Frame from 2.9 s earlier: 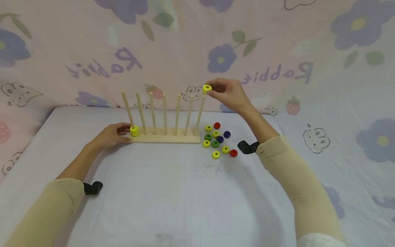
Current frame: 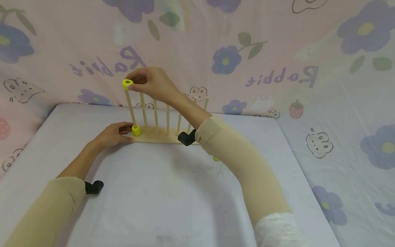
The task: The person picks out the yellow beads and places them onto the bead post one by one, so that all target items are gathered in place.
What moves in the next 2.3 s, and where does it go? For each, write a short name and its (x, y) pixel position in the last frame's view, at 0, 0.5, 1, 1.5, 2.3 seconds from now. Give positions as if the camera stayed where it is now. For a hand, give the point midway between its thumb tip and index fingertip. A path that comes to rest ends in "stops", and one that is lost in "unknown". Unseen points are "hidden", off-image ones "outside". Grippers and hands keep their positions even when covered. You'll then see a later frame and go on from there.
yellow bead: (128, 84) (126, 87) (127, 91) (135, 120) (135, 120)
right hand: (127, 83) (124, 88) (124, 91) (127, 90) (139, 79)

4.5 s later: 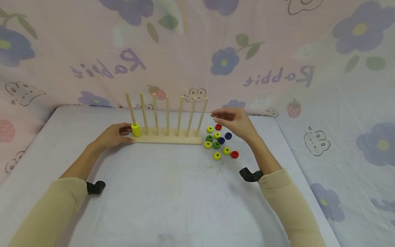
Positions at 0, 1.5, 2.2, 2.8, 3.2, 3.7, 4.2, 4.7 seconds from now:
yellow bead: (227, 151) (227, 151) (226, 150) (226, 147) (228, 137) (226, 123) (223, 108) (218, 97)
right hand: (216, 117) (229, 148) (226, 150) (227, 148) (228, 138) (226, 123) (223, 109) (218, 97)

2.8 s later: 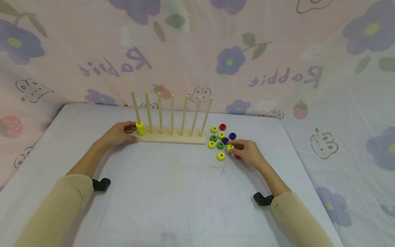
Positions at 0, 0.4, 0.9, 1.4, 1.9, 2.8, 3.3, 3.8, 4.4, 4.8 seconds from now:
yellow bead: (230, 148) (233, 138) (230, 123) (228, 109) (223, 97) (206, 85) (192, 84) (176, 84) (159, 83) (150, 83)
right hand: (231, 148) (233, 138) (231, 123) (228, 109) (223, 96) (205, 85) (189, 84) (174, 84) (156, 83) (147, 83)

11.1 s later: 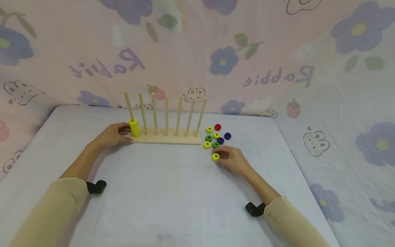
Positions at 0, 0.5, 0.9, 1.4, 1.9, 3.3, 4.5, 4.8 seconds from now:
yellow bead: (215, 157) (215, 157) (214, 156) (214, 151) (215, 144) (208, 119) (187, 94) (182, 92)
right hand: (216, 157) (215, 158) (214, 157) (214, 153) (214, 144) (207, 120) (185, 96) (180, 93)

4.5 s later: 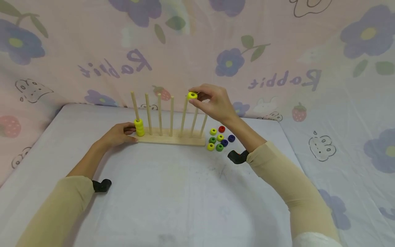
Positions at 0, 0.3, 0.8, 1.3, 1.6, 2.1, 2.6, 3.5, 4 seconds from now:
yellow bead: (193, 95) (188, 93) (175, 88) (161, 87) (153, 86) (141, 86) (132, 87) (132, 95) (138, 118)
right hand: (191, 97) (186, 94) (173, 89) (160, 86) (152, 86) (141, 86) (132, 86) (132, 94) (135, 89)

